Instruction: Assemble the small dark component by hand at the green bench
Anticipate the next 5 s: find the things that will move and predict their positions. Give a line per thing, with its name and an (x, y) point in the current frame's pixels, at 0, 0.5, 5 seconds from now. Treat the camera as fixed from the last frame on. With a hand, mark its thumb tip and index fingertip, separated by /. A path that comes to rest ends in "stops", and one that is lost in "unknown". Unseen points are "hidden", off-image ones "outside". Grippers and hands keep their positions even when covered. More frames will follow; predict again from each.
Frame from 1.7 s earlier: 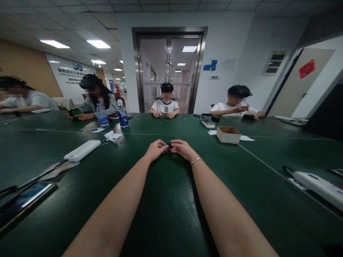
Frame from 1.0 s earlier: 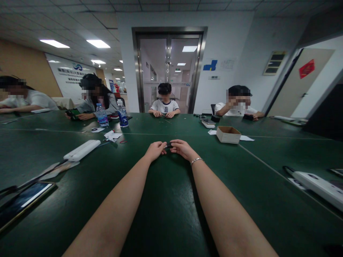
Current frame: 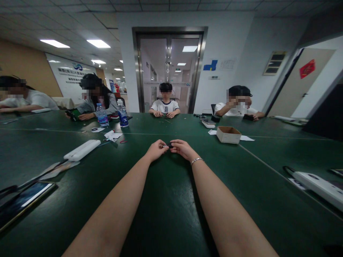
right hand: (172, 145)/(171, 142) (172, 144)/(171, 142) (173, 153)/(172, 149)

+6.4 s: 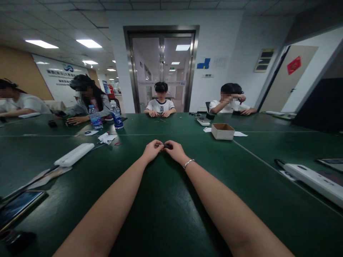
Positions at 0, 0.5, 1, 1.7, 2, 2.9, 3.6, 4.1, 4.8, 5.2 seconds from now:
left hand: (163, 146)/(163, 145) (162, 144)/(163, 145) (162, 144)/(163, 145) (164, 145)/(163, 147) (164, 144)/(162, 149) (160, 141)/(160, 153) (164, 145)/(164, 145) (163, 144)/(162, 149) (162, 139)/(158, 147) (163, 142)/(164, 148)
right hand: (165, 149)/(164, 146) (167, 145)/(165, 143) (166, 145)/(167, 143) (167, 144)/(168, 144) (167, 144)/(168, 145) (164, 150)/(166, 144) (167, 142)/(168, 143) (165, 144)/(166, 142) (165, 146)/(165, 140) (167, 144)/(168, 143)

